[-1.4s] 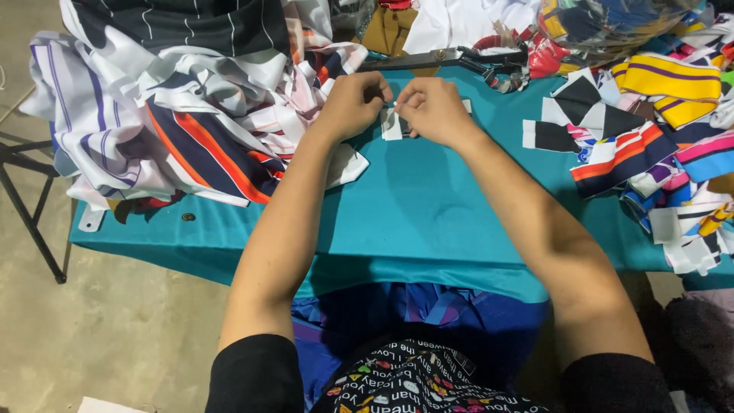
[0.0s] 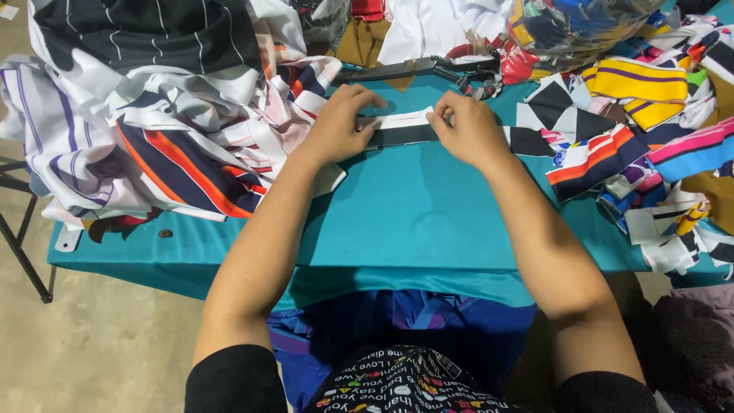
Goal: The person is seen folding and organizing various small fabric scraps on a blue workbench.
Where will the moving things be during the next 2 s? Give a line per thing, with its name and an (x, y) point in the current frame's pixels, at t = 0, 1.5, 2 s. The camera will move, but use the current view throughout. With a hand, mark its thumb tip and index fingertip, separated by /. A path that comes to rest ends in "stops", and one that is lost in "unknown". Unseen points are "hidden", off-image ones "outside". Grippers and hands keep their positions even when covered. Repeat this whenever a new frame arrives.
left hand: (375, 126)/(383, 104) (373, 129)/(384, 112) (370, 131)/(382, 129)
right hand: (434, 115)/(436, 117) (447, 102)/(453, 110) (446, 101)/(451, 109)

